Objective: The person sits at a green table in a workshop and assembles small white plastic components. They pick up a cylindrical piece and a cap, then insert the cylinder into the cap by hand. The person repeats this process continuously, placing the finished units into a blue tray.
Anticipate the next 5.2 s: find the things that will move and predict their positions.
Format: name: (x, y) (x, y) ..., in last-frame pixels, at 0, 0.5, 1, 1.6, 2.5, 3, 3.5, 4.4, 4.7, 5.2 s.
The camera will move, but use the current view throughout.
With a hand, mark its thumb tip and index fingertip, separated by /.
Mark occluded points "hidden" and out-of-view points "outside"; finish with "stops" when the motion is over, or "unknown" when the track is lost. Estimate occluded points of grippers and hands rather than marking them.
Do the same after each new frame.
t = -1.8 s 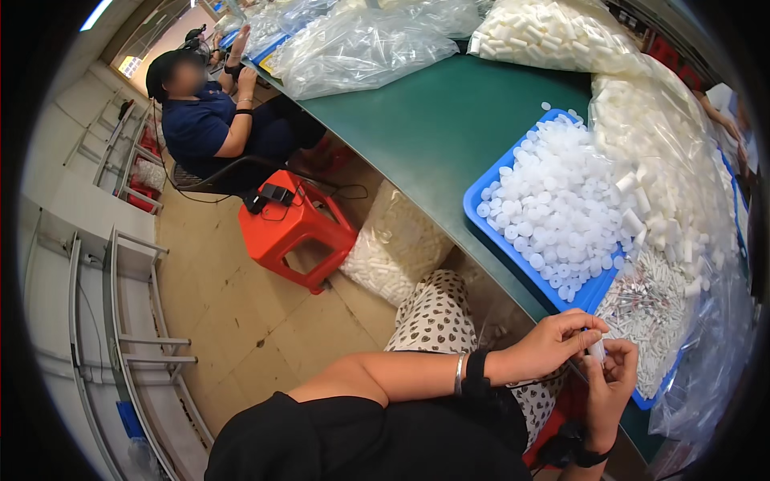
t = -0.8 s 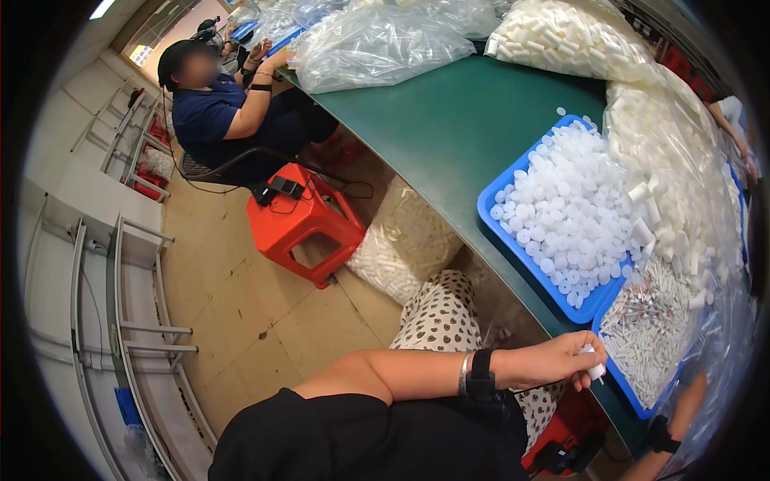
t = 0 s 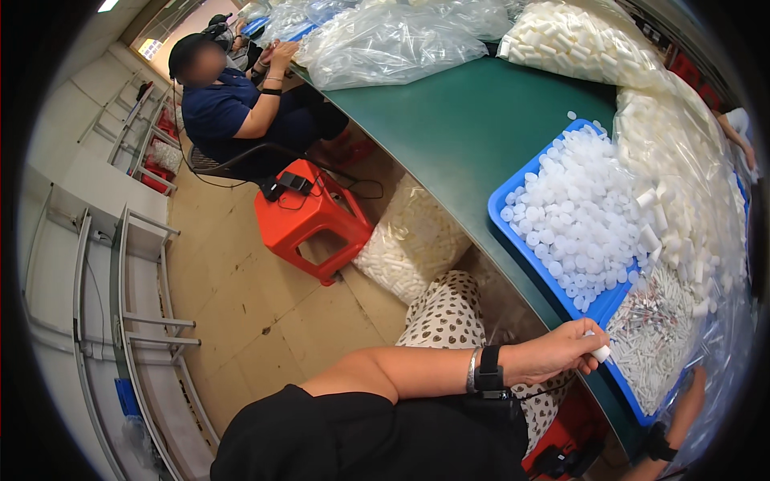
white cylinder with translucent cap: (599, 351) (598, 353) (591, 347) (590, 346) (580, 346) (576, 365) (582, 366) (579, 371) (577, 359) (566, 359)
left hand: (606, 337)/(604, 344) (605, 339)/(604, 346) (602, 356)/(600, 347) (599, 354)/(598, 346) (589, 339)/(590, 341) (583, 374)/(605, 353) (584, 343)/(604, 349) (585, 346)/(607, 353) (578, 322)/(603, 345) (568, 326)/(588, 344)
right hand: (692, 385)/(698, 369) (683, 382)/(692, 365) (601, 376)/(608, 364) (602, 373)/(612, 360) (586, 375)/(596, 360) (574, 374)/(583, 362) (573, 370)/(585, 359) (576, 370)/(583, 361) (567, 364)/(583, 348) (576, 360)/(552, 363)

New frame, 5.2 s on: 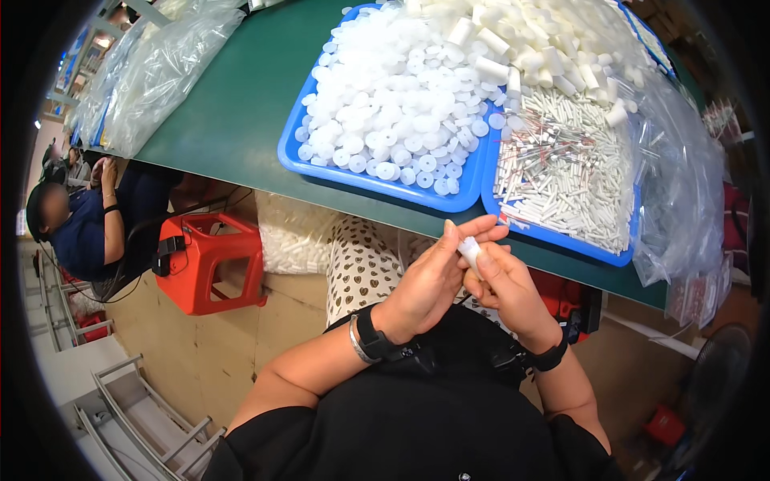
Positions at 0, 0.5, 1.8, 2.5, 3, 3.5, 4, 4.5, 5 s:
white cylinder with translucent cap: (472, 254) (462, 274) (451, 269) hidden hidden hidden hidden hidden hidden
translucent round cap: hidden hidden hidden hidden hidden hidden (485, 205) (484, 214) (501, 232)
thin metal rod with wires: hidden hidden hidden hidden hidden hidden (530, 220) (516, 227) (510, 238)
left hand: (446, 220)/(493, 220) (443, 242)/(474, 260) (421, 231)/(436, 243) (459, 180)/(463, 165) (458, 167)/(463, 155) (462, 163)/(462, 157) (470, 190)/(486, 194) (466, 196)/(490, 210) (492, 230)/(510, 227)
right hand: (484, 249)/(460, 265) (468, 258)/(449, 284) (454, 283)/(454, 269) (559, 194)/(553, 183) (563, 195)/(557, 189) (569, 197)/(573, 191) (540, 233)/(548, 228) (528, 239)/(536, 235) (514, 248)/(516, 249)

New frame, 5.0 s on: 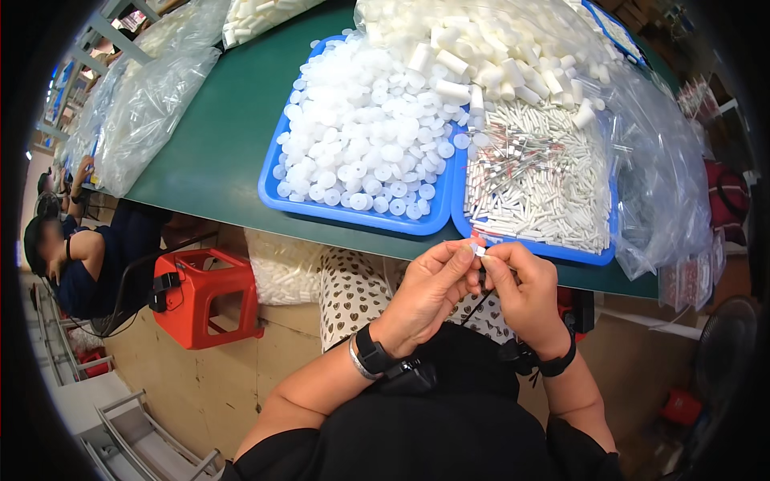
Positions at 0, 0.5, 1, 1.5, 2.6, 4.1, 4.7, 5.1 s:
translucent round cap: (474, 249) (455, 247) (453, 240) (444, 226) (463, 243) (470, 249) (472, 264) (461, 266)
thin metal rod with wires: (484, 254) (475, 264) (477, 254) (471, 236) (475, 252) (486, 267) (491, 285) (494, 296)
small white sleeve: hidden hidden hidden (501, 246) (482, 257) (493, 274) hidden hidden
white foam cylinder: hidden hidden hidden hidden hidden (498, 254) (489, 279) (481, 283)
left hand: (464, 249)/(483, 243) (443, 240)/(461, 239) (443, 237)/(457, 224) (432, 223)/(448, 209) (452, 243)/(466, 227) (461, 248)/(479, 236) (479, 274)/(486, 244) (472, 264)/(481, 261)
right hand: (488, 263)/(490, 264) (519, 229)/(522, 222) (536, 214)/(535, 210) (505, 252)/(509, 245) (478, 263)/(476, 250) (497, 271)/(496, 248) (499, 279)/(500, 272) (623, 217)/(629, 212)

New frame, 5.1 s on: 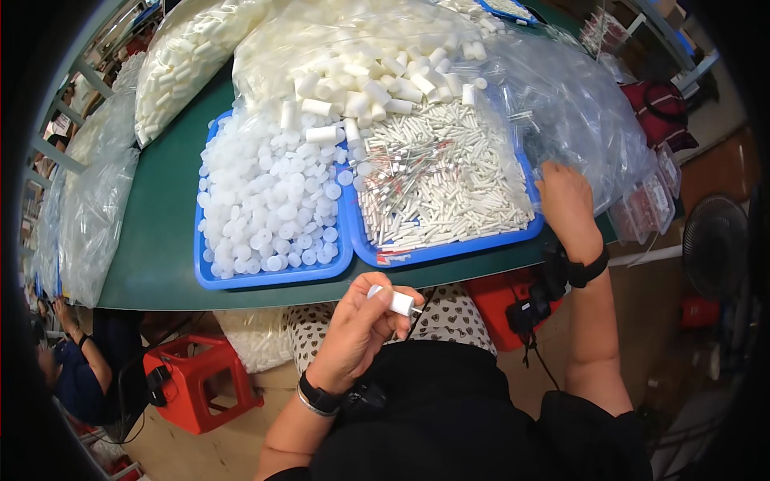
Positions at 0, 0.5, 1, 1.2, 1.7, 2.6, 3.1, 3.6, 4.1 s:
translucent round cap: (374, 293) (356, 287) (363, 297) (377, 304) (375, 292) (365, 290) (360, 298) (364, 323) hidden
white foam cylinder: (398, 303) (385, 286) (385, 296) (389, 302) (391, 290) (378, 295) (374, 308) (374, 325) hidden
left hand: (382, 289)/(393, 282) (373, 278)/(386, 275) (383, 295)/(388, 277) (401, 303)/(405, 266) (366, 279)/(397, 252) (342, 281)/(386, 256) (331, 291)/(371, 265) (350, 306)/(373, 302) (324, 282)/(324, 268)
right hand: (542, 181)/(546, 173) (424, 298)/(418, 274) (407, 303)/(400, 281) (397, 309)/(388, 289) (391, 300)/(388, 277) (372, 305)/(371, 284) (377, 288)/(362, 318) (374, 332)/(375, 314) (406, 240)/(398, 232)

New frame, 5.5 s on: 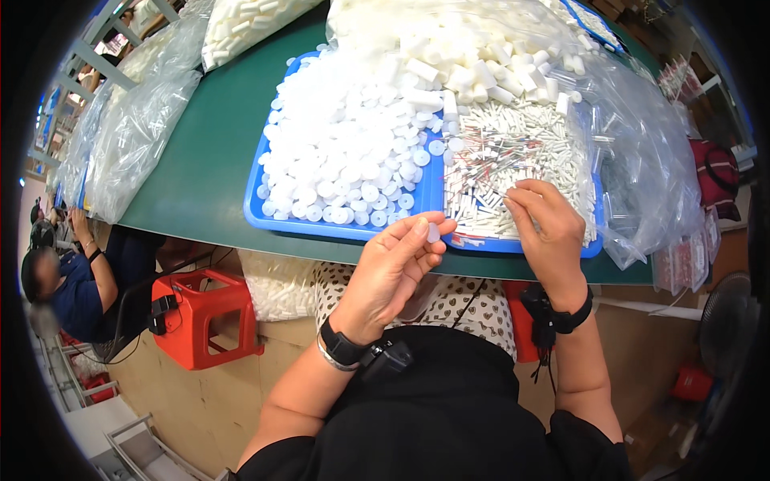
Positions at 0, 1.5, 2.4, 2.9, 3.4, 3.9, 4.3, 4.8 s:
translucent round cap: (432, 232) (443, 240) (449, 241) (446, 237) (445, 239) (449, 240) (455, 246) (434, 243)
thin metal rod with wires: hidden (503, 226) (509, 226) (509, 227) (506, 230) (470, 244) (465, 252) (459, 259)
left hand: (420, 220)/(438, 214) (425, 229)/(450, 221) (430, 229)/(454, 224) (427, 225)/(453, 220) (428, 229)/(450, 223) (440, 237)/(453, 223) (445, 246)/(464, 235) (424, 241)/(444, 233)
right hand: (511, 202)/(513, 195) (512, 225)/(502, 217) (519, 225)/(507, 216) (518, 226)/(506, 217) (514, 231)/(503, 222) (480, 250)/(478, 238) (480, 262)/(470, 244) (492, 245)/(492, 228)

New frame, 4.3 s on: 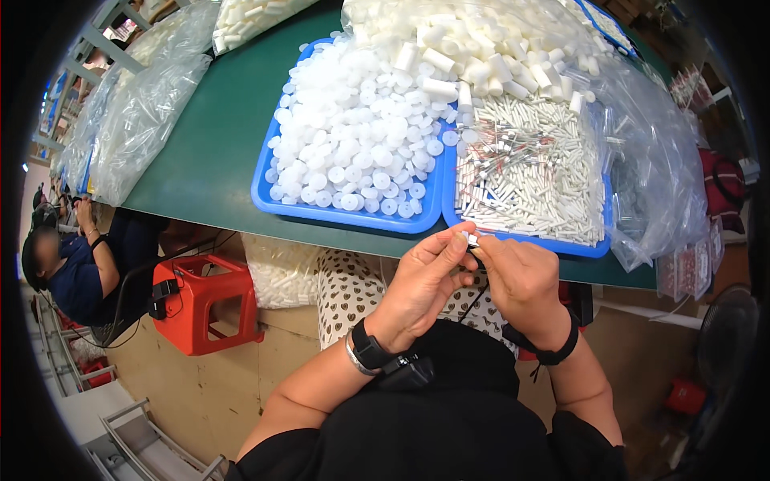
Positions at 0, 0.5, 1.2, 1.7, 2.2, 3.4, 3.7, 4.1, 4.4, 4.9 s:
translucent round cap: (466, 238) (445, 234) (459, 241) (464, 242) (462, 243) (466, 231) (462, 232) (450, 214) (449, 216) (468, 228)
thin metal rod with wires: (475, 244) (469, 252) (476, 263) (479, 265) (476, 265) (484, 254) (481, 253) (476, 229) (475, 228) (485, 237)
left hand: (456, 237)/(474, 228) (435, 231)/(455, 224) (450, 229)/(469, 229) (454, 231)/(474, 232) (452, 232)/(472, 233) (453, 224)/(473, 220) (450, 225)/(472, 220) (436, 209)/(456, 201) (437, 213)/(453, 203) (457, 226)/(471, 208)
right hand: (490, 255)/(481, 236) (504, 239)/(504, 222) (530, 80)/(530, 61) (516, 116)/(513, 104) (578, 101)/(577, 92) (558, 208)/(552, 190) (529, 221)/(530, 220) (517, 243)/(522, 238) (517, 244)/(524, 239) (502, 245)/(506, 241)

